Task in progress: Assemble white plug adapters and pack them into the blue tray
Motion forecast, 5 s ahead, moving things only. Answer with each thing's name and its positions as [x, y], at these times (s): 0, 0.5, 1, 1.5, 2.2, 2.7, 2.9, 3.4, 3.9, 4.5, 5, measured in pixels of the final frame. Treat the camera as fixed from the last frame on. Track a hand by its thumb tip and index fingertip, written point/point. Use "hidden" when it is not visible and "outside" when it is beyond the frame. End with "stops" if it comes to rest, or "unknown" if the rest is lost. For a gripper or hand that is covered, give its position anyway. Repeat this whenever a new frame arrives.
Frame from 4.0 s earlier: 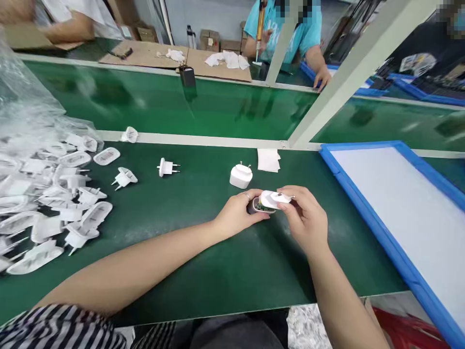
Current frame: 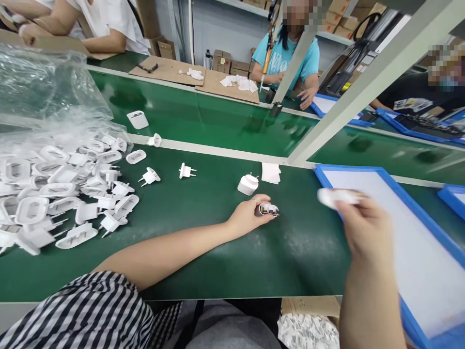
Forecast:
white two-pin plug cap: [337, 198] [310, 224] [310, 224] [310, 224] [310, 224] [310, 224] [310, 224] [310, 224] [303, 227] [292, 240] [221, 287]
white adapter shell: [266, 210] [262, 206] [266, 191] [131, 54] [137, 52] [223, 170] [225, 181] stops
circuit board with white pad: [267, 209] [269, 209] [278, 205] [275, 130] [284, 135] [331, 120] [324, 157] [254, 228] stops
white adapter shell: [137, 119] [137, 119] [137, 119] [137, 119] [137, 119] [137, 119] [137, 119] [226, 125] [214, 238] stops
circuit board with white pad: hidden hidden hidden hidden hidden hidden hidden [225, 123] [215, 236] [212, 239] [212, 239]
left hand: [273, 216]/[271, 200] [256, 210]/[271, 199] [268, 201]/[291, 199] [162, 81]/[108, 14] [157, 75]/[123, 25] [226, 178]/[225, 165] [227, 165]/[218, 137] [225, 134]/[225, 124] [214, 253]/[220, 220] [208, 276]/[212, 275] [224, 296]/[232, 273]
right hand: [334, 199]/[332, 192] [265, 219]/[279, 197] [267, 217]/[281, 196] [271, 145]/[284, 112] [285, 144]/[287, 123] [331, 126]/[330, 108] [317, 170]/[312, 151] [298, 224]/[302, 207] [308, 231]/[303, 222] [287, 245]/[287, 234] [227, 299]/[214, 279]

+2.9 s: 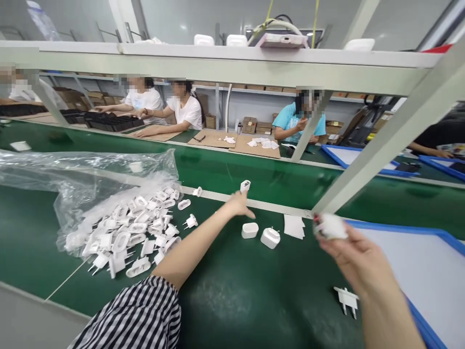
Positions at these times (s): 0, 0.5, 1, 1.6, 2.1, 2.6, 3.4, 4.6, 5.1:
white two-pin plug cap: [347, 300] [347, 300] [335, 300] [321, 314] outside [238, 291] [236, 289] [236, 286] [237, 292]
circuit board with white pad: [330, 228] [277, 290] stops
white adapter shell: [246, 187] [251, 187] [238, 290] [237, 291] [237, 291] [229, 293] [230, 294] [233, 294] [237, 298]
circuit board with white pad: hidden [252, 185] [239, 290] [237, 291] [237, 291] hidden hidden hidden hidden
left hand: [252, 218]/[245, 193] [251, 193]/[251, 185] [237, 309]/[245, 273] [233, 330]/[236, 332] outside/[254, 335] [233, 299]/[235, 277] [231, 295]/[233, 278] [232, 300]/[232, 286] [225, 309]/[228, 291]
right hand: [324, 239]/[321, 220] [324, 292]/[328, 272] [341, 306]/[334, 293] [315, 319]/[315, 305] outside/[238, 334] [237, 293]/[233, 282] [236, 295]/[233, 277] [240, 295]/[234, 286] [241, 301]/[235, 294]

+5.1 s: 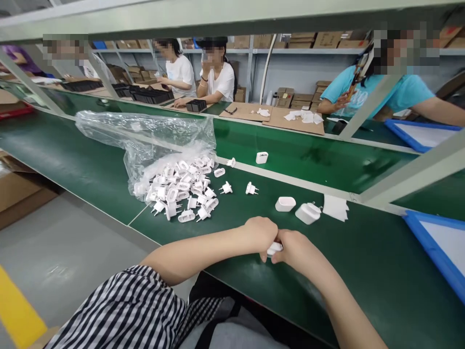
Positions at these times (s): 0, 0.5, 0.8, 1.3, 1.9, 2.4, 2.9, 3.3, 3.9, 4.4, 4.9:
white two-pin plug cap: [275, 248] [274, 247] [275, 246] [275, 248] [319, 242] [318, 243] [348, 257] stops
white two-pin plug cap: [226, 187] [226, 187] [226, 187] [226, 187] [226, 187] [242, 197] [266, 211] [233, 224] [271, 233] [276, 249] [279, 250]
white adapter shell with board: [262, 157] [262, 157] [262, 157] [262, 157] [262, 157] [262, 157] [262, 157] [341, 177] [332, 223] stops
left hand: [262, 258]/[265, 246] [270, 255]/[273, 241] [266, 254]/[268, 245] [276, 258]/[276, 242] [271, 257]/[279, 254] [236, 197]/[236, 188] [269, 214]/[273, 204] [240, 228]/[239, 210] [274, 239]/[271, 230] [272, 260]/[272, 232] [273, 260]/[269, 249]
right hand: [277, 256]/[271, 249] [279, 253]/[272, 242] [279, 252]/[276, 250] [277, 252]/[270, 248] [318, 239]/[311, 238] [318, 240]/[312, 239] [351, 225]/[366, 211] [345, 177]/[338, 171] [324, 228]/[322, 207] [282, 253]/[275, 245] [280, 257]/[273, 252]

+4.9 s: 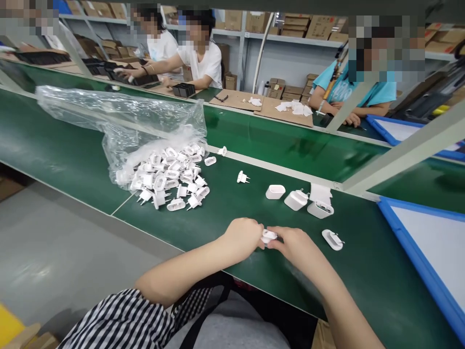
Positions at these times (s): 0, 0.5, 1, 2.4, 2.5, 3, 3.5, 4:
white two-pin plug cap: [270, 236] [267, 236] [271, 235] [329, 233] [292, 232] [267, 235] stops
left hand: [264, 244]/[260, 235] [266, 250]/[259, 240] [258, 238]/[258, 240] [267, 244]/[268, 231] [266, 247]/[265, 218] [265, 241]/[268, 230] [263, 240]/[264, 233] [259, 244]/[259, 234]
right hand: [270, 241]/[264, 238] [269, 241]/[266, 244] [270, 240]/[266, 243] [320, 235]/[315, 225] [295, 235]/[293, 228] [268, 241]/[267, 228] [267, 242]/[265, 231] [268, 241]/[264, 238]

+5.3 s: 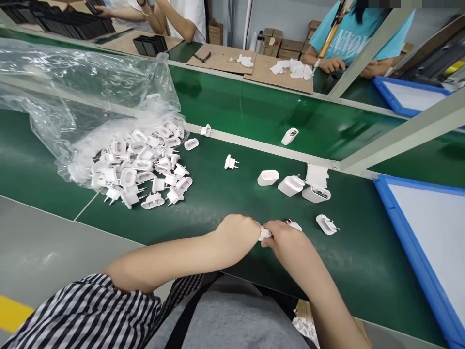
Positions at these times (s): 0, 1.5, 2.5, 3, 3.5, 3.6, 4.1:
white two-pin plug cap: [265, 233] [264, 245] [265, 239] stops
white adapter shell with board: [290, 136] [290, 136] hidden hidden [317, 189] [287, 201] [258, 194]
white adapter shell with board: hidden [178, 121] [178, 121] [232, 108] [235, 170] [233, 192] [236, 184]
left hand: [244, 235]/[249, 238] [260, 246]/[261, 228] [258, 255]/[264, 229] [236, 115]/[233, 105] [236, 179]/[246, 166] [233, 195]/[242, 179] [214, 186]/[214, 189]
right hand: [269, 236]/[264, 237] [265, 244]/[259, 238] [411, 137]/[406, 140] unknown

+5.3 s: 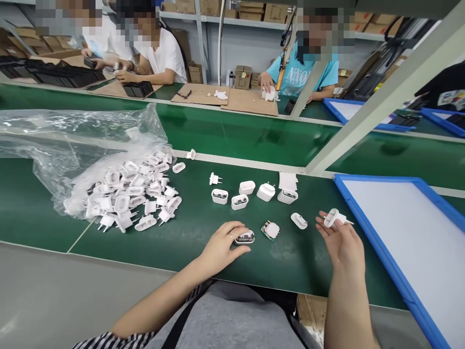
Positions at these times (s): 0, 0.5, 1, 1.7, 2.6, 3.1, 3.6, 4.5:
white adapter shell: [244, 238] [243, 241] [243, 241] [243, 241] [229, 243] [226, 200] [232, 167] [233, 169]
white two-pin plug cap: [335, 218] [297, 218] [319, 212] [326, 215] stops
white two-pin plug cap: hidden hidden [177, 199] [275, 227] hidden hidden [253, 231] [253, 231]
circuit board with white pad: [245, 237] [243, 241] [243, 241] [244, 240] [228, 242] [237, 200] [247, 169] [256, 173]
left hand: [246, 245]/[248, 229] [230, 235]/[227, 211] [178, 201]/[181, 197] [246, 248]/[244, 237] [232, 259]/[225, 223] [233, 198]/[231, 185] [246, 175]/[248, 150] [259, 185]/[256, 138]
right hand: [333, 215]/[331, 214] [293, 219]/[297, 218] [311, 201]/[322, 204] [273, 226]/[273, 227] [231, 257]/[225, 228] [228, 211]/[241, 183] [241, 182]/[245, 150] [250, 193]/[265, 138]

